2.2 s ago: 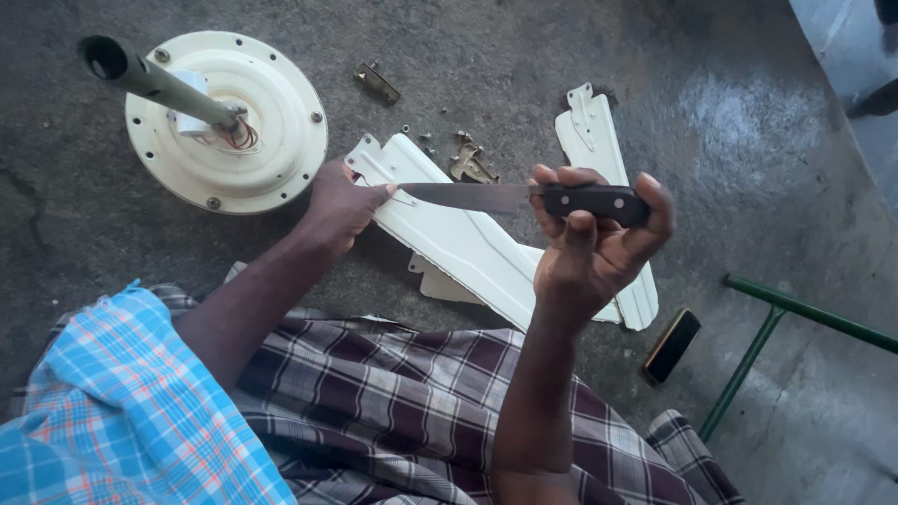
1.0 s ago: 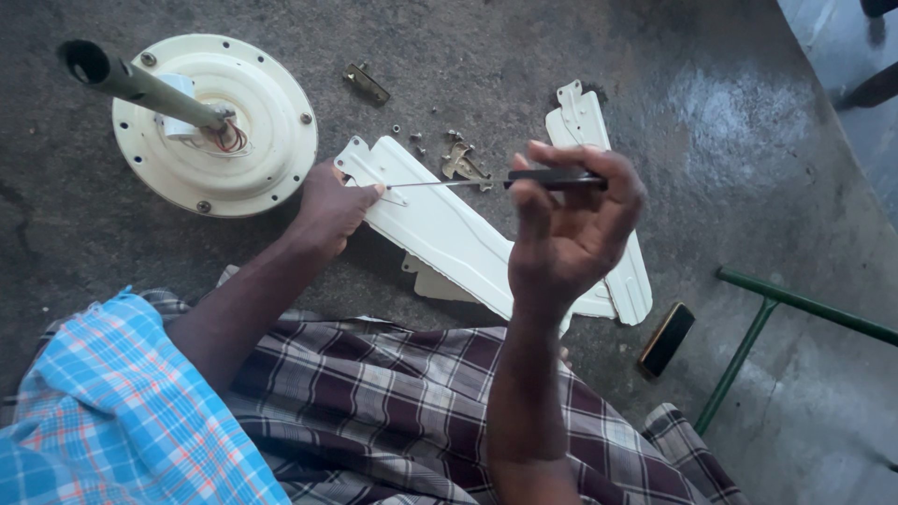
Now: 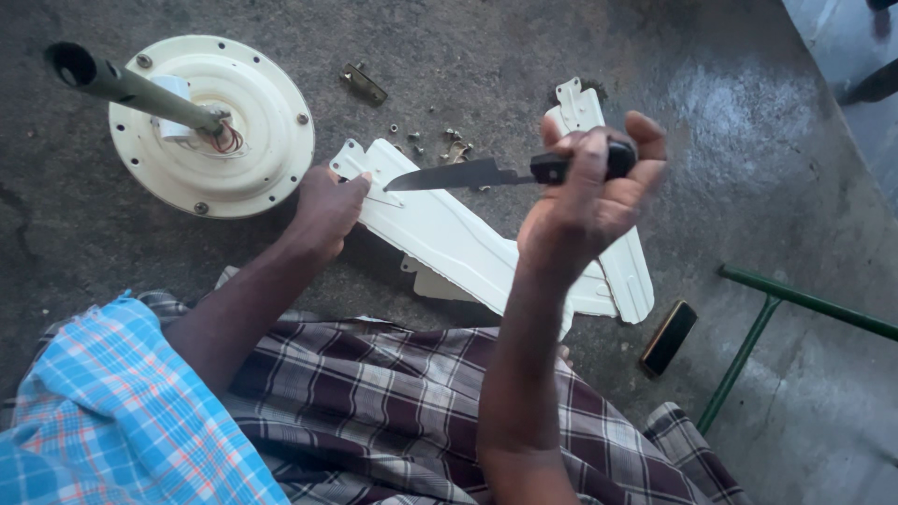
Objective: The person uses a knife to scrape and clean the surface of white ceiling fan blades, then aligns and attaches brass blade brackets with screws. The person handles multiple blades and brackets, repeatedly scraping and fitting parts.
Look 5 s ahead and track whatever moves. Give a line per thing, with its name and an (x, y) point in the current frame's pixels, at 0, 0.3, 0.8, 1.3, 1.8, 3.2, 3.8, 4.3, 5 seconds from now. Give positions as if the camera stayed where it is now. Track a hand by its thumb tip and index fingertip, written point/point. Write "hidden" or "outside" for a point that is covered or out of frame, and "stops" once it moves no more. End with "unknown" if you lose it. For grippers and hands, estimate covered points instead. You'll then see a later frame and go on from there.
black-handled kitchen knife: (508, 173) (509, 177) (512, 155) (514, 169) (514, 178) (517, 139) stops
left hand: (370, 176)/(367, 168) (369, 177)/(368, 169) (369, 178)/(371, 173) (368, 177)/(367, 168) (368, 178)/(367, 169) (372, 173)/(375, 165) (375, 171)/(379, 158) (372, 164)/(382, 155) (390, 172)/(401, 170)
right hand: (593, 140)/(635, 117) (590, 134)/(624, 136) (574, 141)/(617, 106) (559, 158)/(613, 105) (568, 146)/(599, 136) (542, 195)/(554, 191) (490, 197)/(510, 179) (435, 183)/(442, 158) (438, 191)/(447, 166)

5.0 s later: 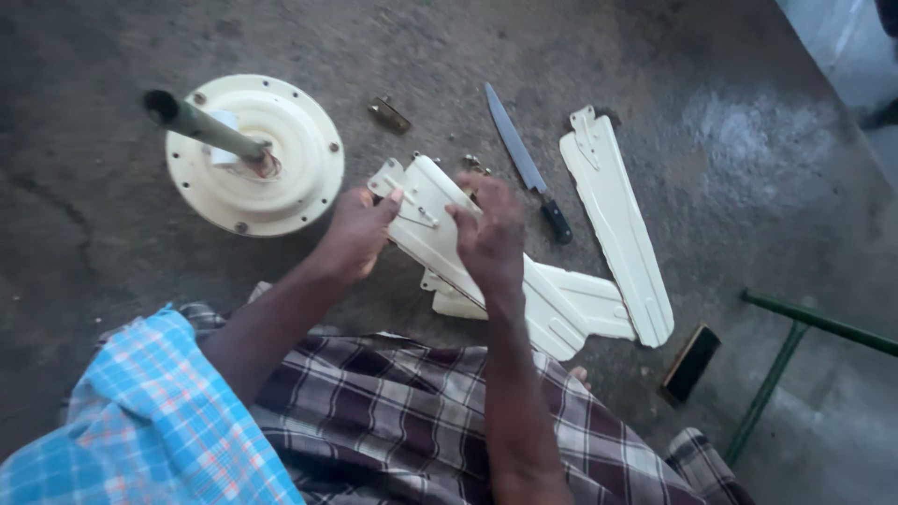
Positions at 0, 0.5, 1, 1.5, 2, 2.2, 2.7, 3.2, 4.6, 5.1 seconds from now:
white ceiling fan blade: (463, 255) (554, 340) (571, 419) (564, 398) (507, 309) (503, 301) (508, 279) (559, 245) (497, 312) (477, 305)
left hand: (403, 189)/(414, 187) (472, 264)/(473, 264) (530, 339)/(530, 337) (506, 308)/(506, 306) (417, 228)/(428, 229) (410, 215)/(421, 214) (385, 180)/(404, 180) (376, 157)/(394, 169) (400, 284)/(388, 251) (374, 281)/(367, 250)
right hand: (452, 208)/(460, 183) (492, 284)/(496, 285) (580, 341)/(583, 337) (563, 311)/(567, 307) (522, 282)/(524, 268) (520, 285)/(526, 265) (490, 317)/(523, 224) (539, 301)/(589, 215) (486, 343)/(481, 264) (472, 338)/(464, 258)

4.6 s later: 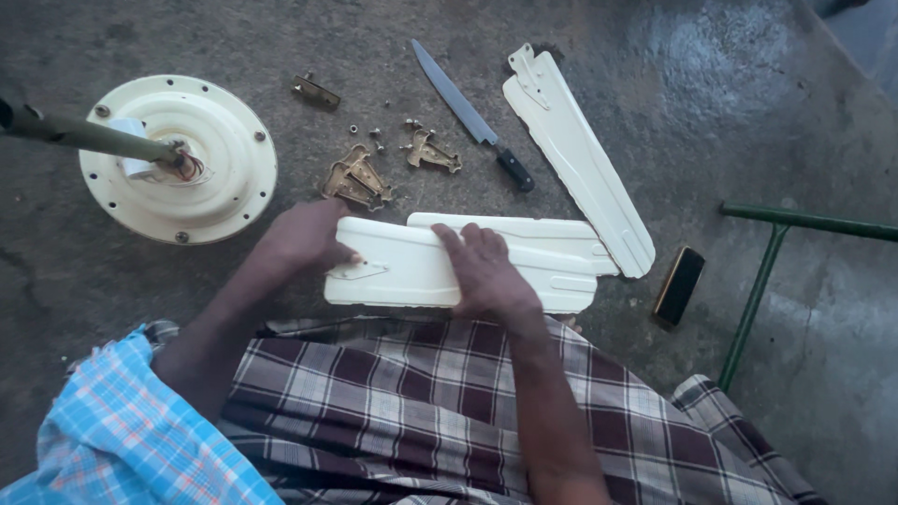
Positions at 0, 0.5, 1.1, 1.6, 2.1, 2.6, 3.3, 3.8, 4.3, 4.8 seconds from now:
white ceiling fan blade: (446, 269) (427, 265) (423, 265) (424, 264) (425, 267) (425, 267) (425, 267) (425, 267) (429, 264) (438, 251)
brass blade bracket: (366, 173) (366, 173) (366, 173) (366, 173) (366, 173) (366, 173) (355, 153) stops
brass blade bracket: (349, 188) (349, 188) (349, 188) (349, 188) (349, 188) (349, 188) (342, 176) (341, 180) (331, 185) (331, 185)
left hand: (357, 258)/(342, 227) (332, 259)/(321, 229) (315, 232)/(313, 225) (321, 233)/(315, 224) (317, 231)/(313, 222) (333, 222)/(309, 205) (336, 201)/(310, 169) (330, 196)/(303, 176) (306, 246)/(301, 223) (326, 249)/(321, 228)
right hand: (456, 306)/(437, 226) (442, 303)/(419, 223) (447, 266)/(448, 214) (459, 256)/(460, 218) (456, 255)/(460, 215) (435, 233)/(439, 212) (369, 192)/(378, 168) (404, 229)/(420, 197) (390, 304)/(382, 227) (400, 294)/(384, 213)

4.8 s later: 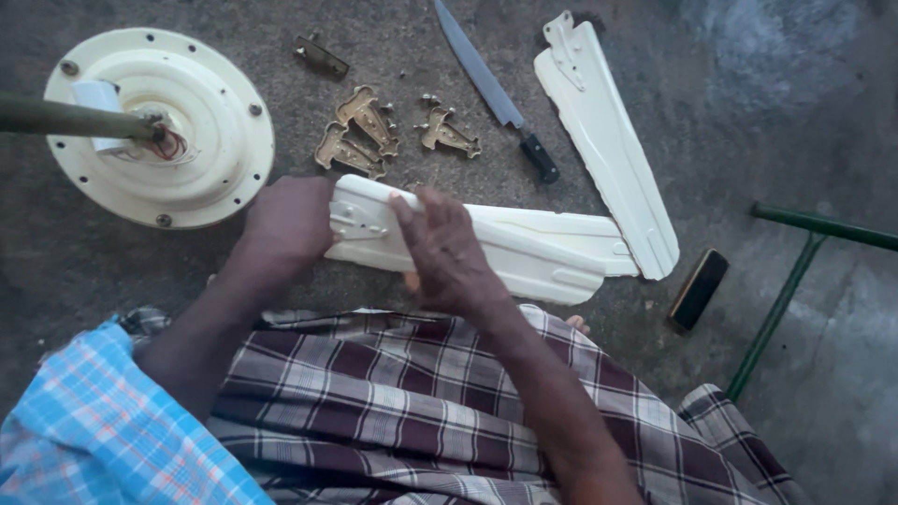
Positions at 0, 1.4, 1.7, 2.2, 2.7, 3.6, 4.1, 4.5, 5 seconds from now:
white ceiling fan blade: (456, 241) (467, 243) (463, 242) (464, 244) (484, 246) (460, 244) (467, 247) (476, 242) (476, 260)
brass blade bracket: (449, 133) (436, 140) (439, 143) (439, 168) (374, 201) (421, 176) (421, 183) (416, 180) (434, 193)
left hand: (332, 228)/(327, 204) (342, 250)/(322, 233) (341, 250)/(321, 231) (344, 247)/(324, 221) (364, 199)/(357, 194) (363, 251)/(323, 209) (368, 254)/(362, 229) (391, 258)/(367, 217) (375, 236)/(372, 234)
right hand: (410, 281)/(399, 195) (443, 161)/(449, 138) (445, 163)/(456, 142) (443, 193)/(449, 172) (379, 225)/(384, 195) (444, 191)/(450, 176) (447, 188)/(449, 177) (440, 184)/(442, 177) (463, 210)/(465, 200)

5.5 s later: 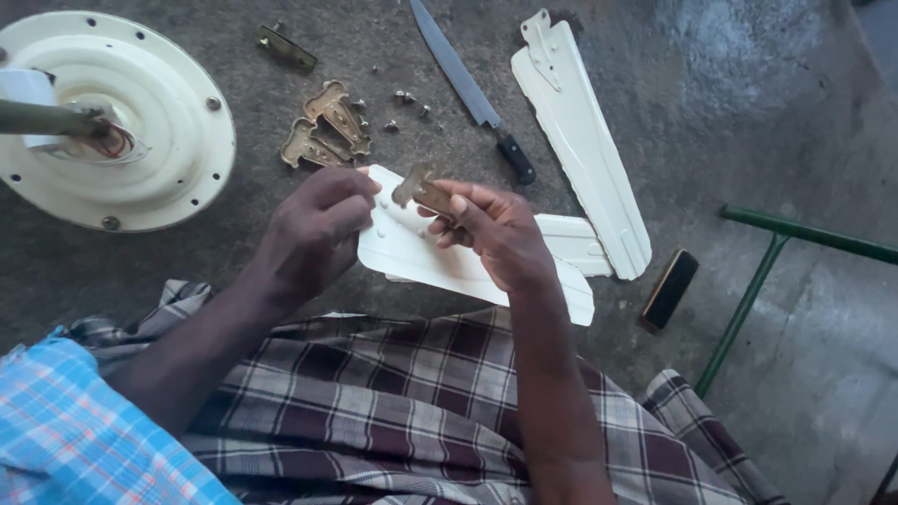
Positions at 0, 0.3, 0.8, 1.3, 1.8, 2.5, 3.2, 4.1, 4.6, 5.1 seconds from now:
white ceiling fan blade: (463, 258) (457, 257) (457, 256) (455, 253) (453, 253) (445, 249) (444, 250) (449, 253) (460, 251) (461, 230)
brass blade bracket: (427, 194) (422, 199) (419, 211) (422, 197) (426, 203) (420, 198) (406, 210) (401, 223) (401, 224) hidden
left hand: (373, 232)/(359, 220) (368, 222)/(356, 220) (367, 214)/(355, 220) (370, 220)/(361, 216) (369, 216)/(362, 215) (373, 219)/(363, 216) (378, 220)/(365, 212) (380, 215)/(385, 204) (391, 228)/(391, 215) (377, 198)/(372, 189)
right hand: (454, 202)/(435, 187) (453, 203)/(431, 193) (444, 221)/(427, 202) (448, 209)/(432, 194) (445, 212)/(441, 192) (429, 215)/(429, 190) (425, 225)/(414, 201) (420, 231)/(407, 212) (423, 255)/(410, 224) (418, 224)/(395, 185)

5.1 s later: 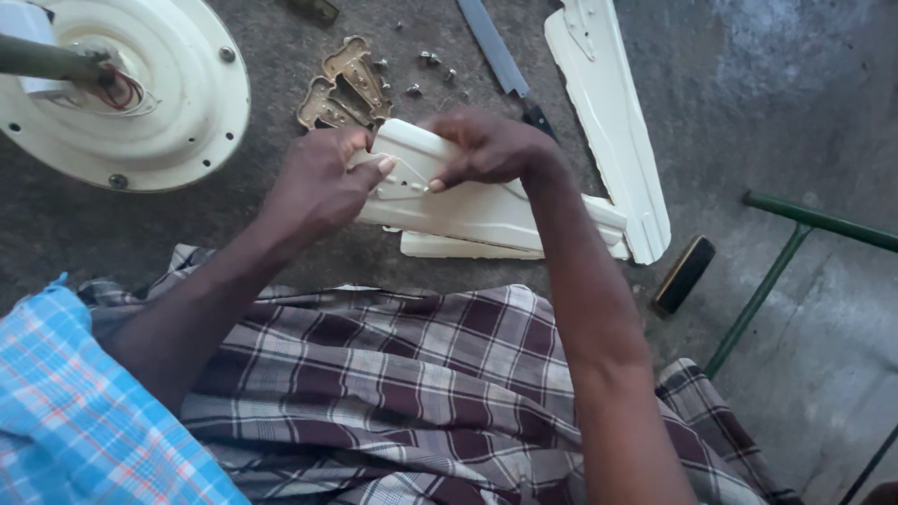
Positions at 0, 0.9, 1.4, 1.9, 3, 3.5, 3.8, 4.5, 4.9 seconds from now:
left hand: (390, 163)/(385, 152) (383, 156)/(366, 142) (384, 167)/(371, 154) (384, 166)/(372, 159) (382, 167)/(377, 157) (382, 167)/(378, 159) (381, 167)/(376, 160) (397, 172)/(391, 160) (396, 174)/(388, 157)

